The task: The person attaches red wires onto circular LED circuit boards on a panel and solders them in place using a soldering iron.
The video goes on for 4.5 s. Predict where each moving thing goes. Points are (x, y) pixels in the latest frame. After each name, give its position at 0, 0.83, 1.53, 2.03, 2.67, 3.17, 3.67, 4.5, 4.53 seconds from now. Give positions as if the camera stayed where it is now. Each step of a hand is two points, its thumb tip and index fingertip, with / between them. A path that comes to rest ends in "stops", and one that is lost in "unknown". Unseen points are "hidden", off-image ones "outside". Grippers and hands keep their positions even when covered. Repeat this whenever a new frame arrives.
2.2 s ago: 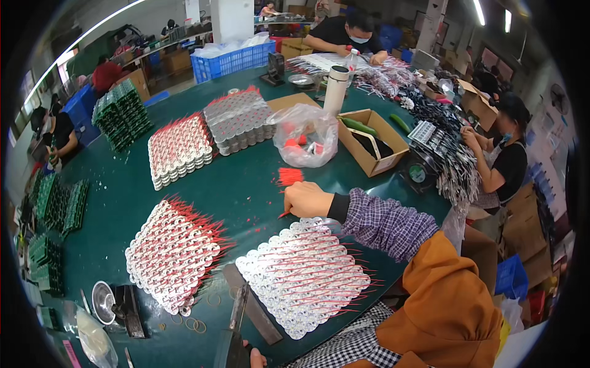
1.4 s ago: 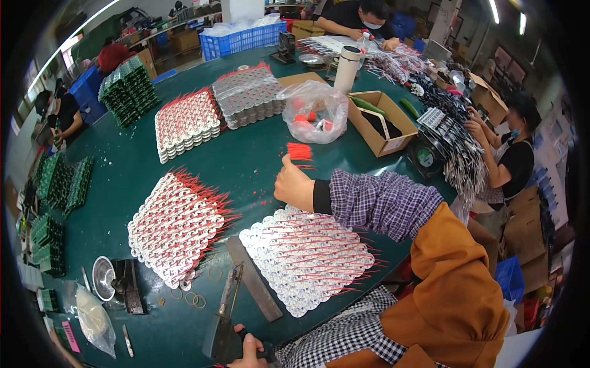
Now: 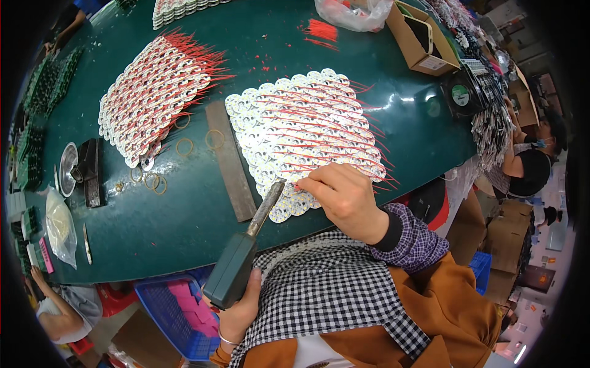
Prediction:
dark green soldering gun: (236, 258) (244, 258) (229, 268) (237, 266) (238, 267) (233, 275) (244, 274) (240, 282) (240, 282)
small bunch of red wires: (297, 186) (296, 184) (295, 184) (291, 195) (296, 199) (300, 201) (301, 203) stops
left hand: (256, 276)/(240, 258) (256, 269)/(249, 263) (250, 279)/(235, 262) (255, 279)/(241, 261) (253, 279)/(243, 269) (251, 286)/(236, 269) (258, 284)/(251, 275) (254, 291)/(244, 278) (255, 291)/(245, 278)

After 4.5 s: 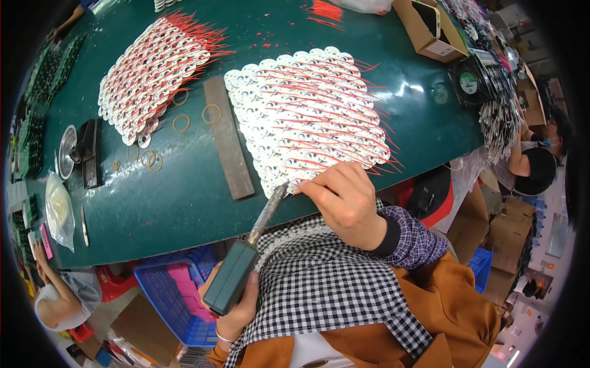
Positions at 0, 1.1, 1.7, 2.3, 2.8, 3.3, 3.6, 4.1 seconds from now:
dark green soldering gun: (235, 265) (223, 273) (232, 263) (223, 277) (230, 272) (232, 272) (222, 280) (228, 273)
small bunch of red wires: (299, 187) (285, 190) (282, 188) (283, 191) stops
left hand: (250, 274)/(240, 260) (242, 281)/(229, 266) (248, 277)/(236, 263) (239, 283)/(227, 270) (246, 280)/(234, 268) (246, 282)/(238, 274) (241, 286)/(224, 272) (246, 283)/(234, 268)
right hand: (316, 197)/(308, 187) (306, 202)/(296, 192) (301, 195)/(293, 188) (301, 195)/(292, 189) (297, 201)/(289, 194) (292, 197)/(286, 192) (293, 198)/(286, 192) (288, 197)/(289, 195)

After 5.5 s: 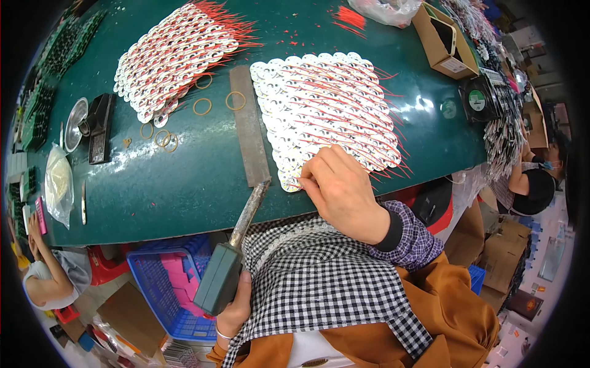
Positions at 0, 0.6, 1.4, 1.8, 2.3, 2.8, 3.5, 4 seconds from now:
dark green soldering gun: (222, 267) (226, 263) (226, 255) (227, 249) (233, 246) (219, 261) (207, 203) (210, 181)
small bunch of red wires: (297, 184) (298, 182) (291, 164) (285, 166) (285, 164) hidden hidden hidden
left hand: (242, 275)/(228, 260) (246, 272)/(231, 256) (247, 269)/(231, 248) (249, 264)/(233, 243) (249, 261)/(240, 246) (241, 267)/(228, 254) (234, 217)/(207, 193) (240, 195)/(221, 174)
right hand: (305, 182)/(310, 178) (309, 180)/(307, 176) (302, 168)/(299, 162) (296, 169)/(293, 164) (293, 169)/(296, 165) (293, 169)/(295, 167) (364, 49)/(367, 50) (346, 36)/(346, 33)

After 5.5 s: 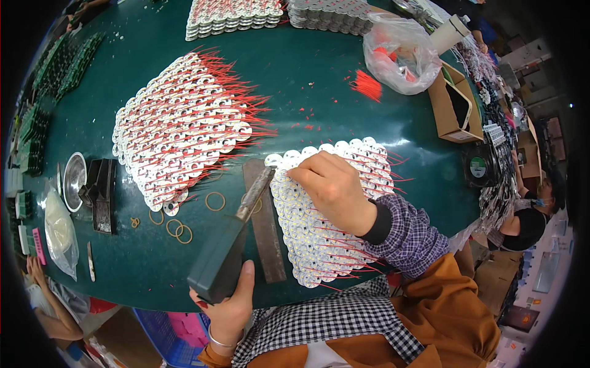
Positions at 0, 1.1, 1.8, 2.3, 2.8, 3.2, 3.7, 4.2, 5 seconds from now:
dark green soldering gun: (224, 247) (220, 249) (234, 247) (215, 260) (238, 258) (241, 256) (223, 265) (226, 263) (237, 263)
small bunch of red wires: (288, 172) (289, 170) (283, 177) (285, 178) (296, 187) (294, 187) (309, 186) (289, 194) (287, 193)
left hand: (240, 266)/(224, 249) (239, 263)/(228, 254) (254, 265)/(242, 259) (236, 272)/(221, 256) (251, 276)/(238, 260) (258, 273)/(249, 267) (242, 277)/(226, 261) (243, 281)/(227, 264) (258, 279)/(246, 273)
right hand: (303, 181)/(295, 175) (303, 182)/(297, 173) (301, 187)/(292, 177) (304, 185)/(298, 178) (309, 195)/(304, 190) (307, 193)/(303, 189) (330, 200)/(327, 198) (296, 198)/(299, 196) (301, 199)/(296, 196)

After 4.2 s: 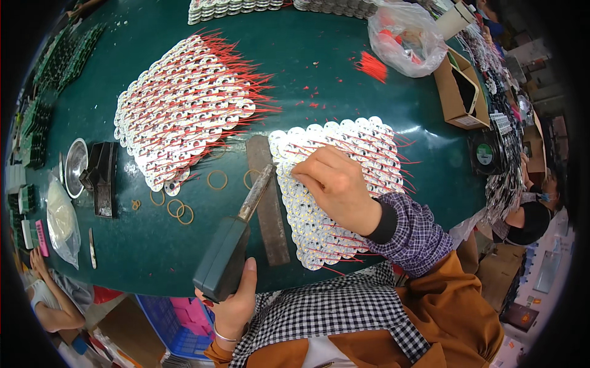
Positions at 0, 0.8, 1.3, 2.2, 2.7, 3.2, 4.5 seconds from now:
dark green soldering gun: (227, 246) (238, 245) (218, 254) (212, 237) (212, 237) (211, 245) (209, 264)
small bunch of red wires: hidden hidden hidden hidden (368, 67) (346, 90) hidden
left hand: (245, 264)/(228, 246) (260, 262)/(247, 255) (243, 267)/(224, 248) (233, 250)/(211, 232) (235, 251)/(212, 232) (238, 258)/(212, 239) (239, 274)/(207, 253)
right hand: (300, 177)/(303, 175) (304, 178)/(300, 175) (307, 177)/(302, 173) (369, 70)/(370, 67) (378, 73)/(376, 64) (353, 88)/(352, 86) (358, 108)/(356, 110)

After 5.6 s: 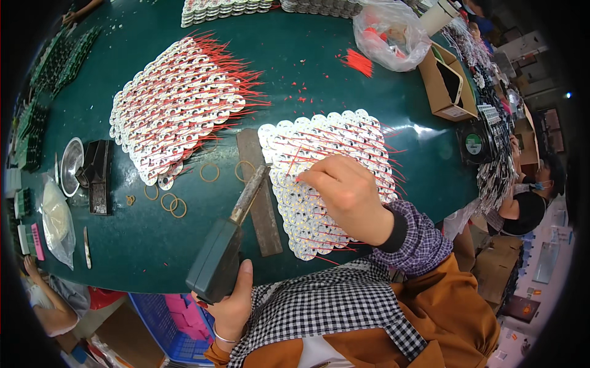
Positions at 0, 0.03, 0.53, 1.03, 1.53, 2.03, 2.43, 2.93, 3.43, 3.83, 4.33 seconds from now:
dark green soldering gun: (219, 248) (218, 248) (208, 250) (205, 251) (205, 251) (219, 248) (235, 247) (240, 245) (223, 253) (231, 253) (237, 254)
small bunch of red wires: (299, 179) (301, 179) (289, 160) (291, 162) (294, 163) (293, 175) (294, 177) (294, 178) (294, 181) (288, 185) (286, 184)
left hand: (241, 264)/(223, 246) (241, 264)/(222, 246) (239, 264)/(216, 245) (234, 266)/(209, 246) (234, 265)/(209, 245) (241, 266)/(222, 246) (250, 264)/(234, 248) (258, 263)/(246, 255) (242, 267)/(227, 250) (249, 269)/(232, 253) (254, 269)/(242, 262)
right hand: (318, 185)/(308, 177) (321, 186)/(311, 177) (307, 157)/(300, 156) (301, 163)/(303, 160) (310, 165)/(304, 162) (314, 183)/(300, 177) (314, 186)/(301, 176) (315, 186)/(301, 175) (314, 191)/(304, 181) (304, 194)/(296, 184) (304, 195)/(296, 184)

